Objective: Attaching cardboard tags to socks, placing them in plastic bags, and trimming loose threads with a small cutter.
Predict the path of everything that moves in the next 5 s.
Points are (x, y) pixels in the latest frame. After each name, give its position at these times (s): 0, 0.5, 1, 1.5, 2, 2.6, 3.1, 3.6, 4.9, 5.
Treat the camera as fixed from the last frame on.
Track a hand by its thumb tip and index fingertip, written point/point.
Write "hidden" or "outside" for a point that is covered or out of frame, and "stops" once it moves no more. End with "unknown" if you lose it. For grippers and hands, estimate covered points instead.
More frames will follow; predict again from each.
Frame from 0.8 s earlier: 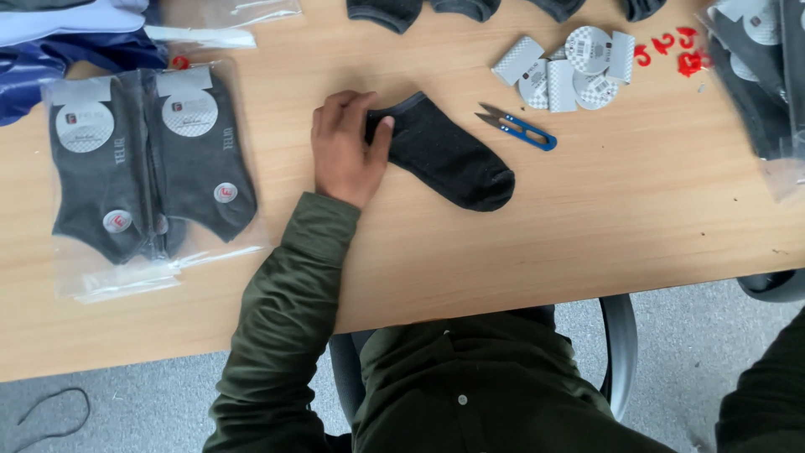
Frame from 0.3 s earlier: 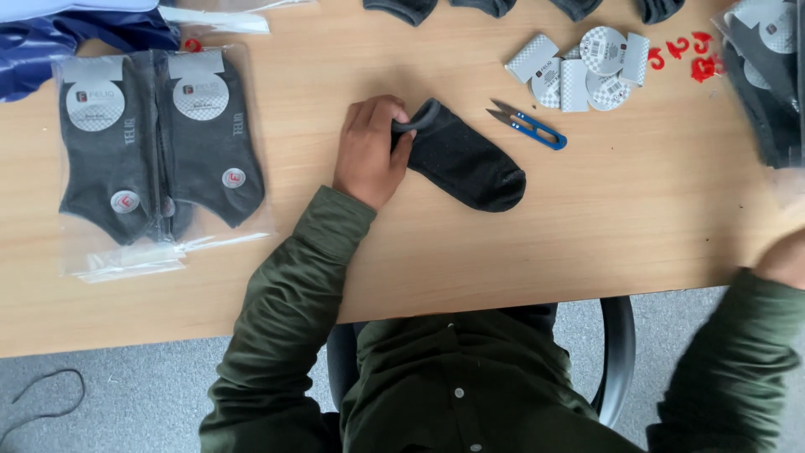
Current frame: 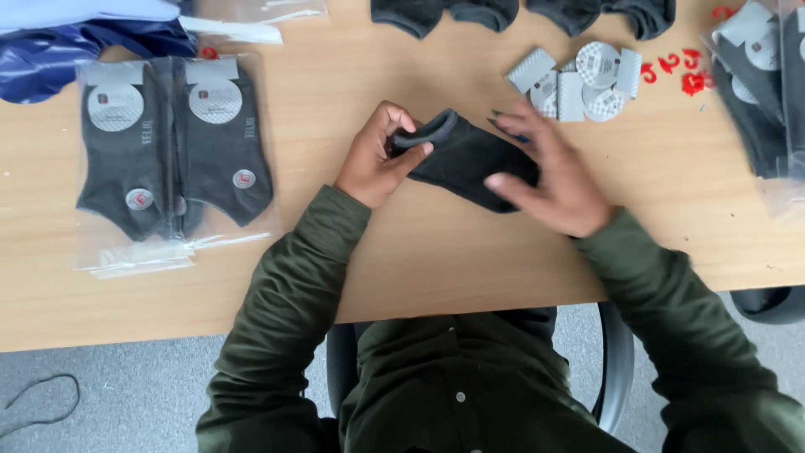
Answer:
black ankle sock: (465, 160) (444, 127) (448, 137) (456, 133) (464, 128) (473, 143) (465, 164) (455, 164) (437, 157) (435, 157)
left hand: (425, 141)/(409, 134) (379, 102)/(367, 102) (396, 136)/(403, 116) (423, 163)/(422, 120) (444, 183)/(443, 131) (395, 135)/(404, 124) (415, 137)/(406, 123) (412, 163)/(403, 119) (378, 44)/(390, 20) (380, 46)/(397, 27)
right hand: (499, 182)/(521, 106) (512, 139)/(520, 114) (498, 153)/(486, 149) (531, 131)/(528, 111) (531, 135)/(534, 110) (532, 133)/(527, 122) (517, 137)/(523, 118) (474, 216)/(464, 162) (477, 159)/(470, 144) (478, 161)/(472, 153)

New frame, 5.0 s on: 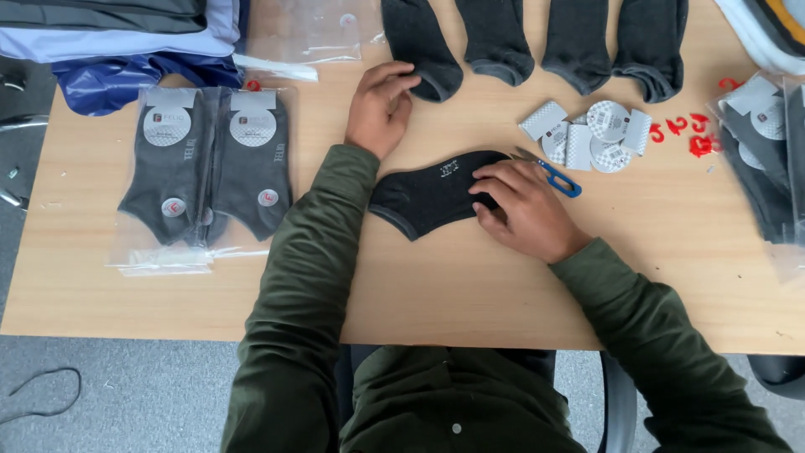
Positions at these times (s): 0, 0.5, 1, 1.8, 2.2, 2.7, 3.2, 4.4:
black ankle sock: (440, 194) (455, 184) (473, 166) (467, 164) (467, 164) (465, 182) (468, 230) (467, 250)
blue thread snips: (552, 175) (552, 175) (552, 175) (552, 175) (542, 164) (547, 178) (515, 170) (503, 196)
left hand: (402, 91)/(418, 76) (406, 227)/(425, 179) (384, 179)/(391, 146) (426, 184)/(432, 181) (343, 156)/(356, 144) (475, 248)/(476, 228) (481, 269)/(488, 223) (464, 207)/(465, 194)
right hand: (481, 201)/(475, 193) (466, 219)/(463, 198) (481, 202)/(478, 197) (494, 189)/(491, 177) (537, 169)/(543, 151) (545, 179)/(544, 171) (517, 149)/(507, 161) (478, 200)/(476, 198)

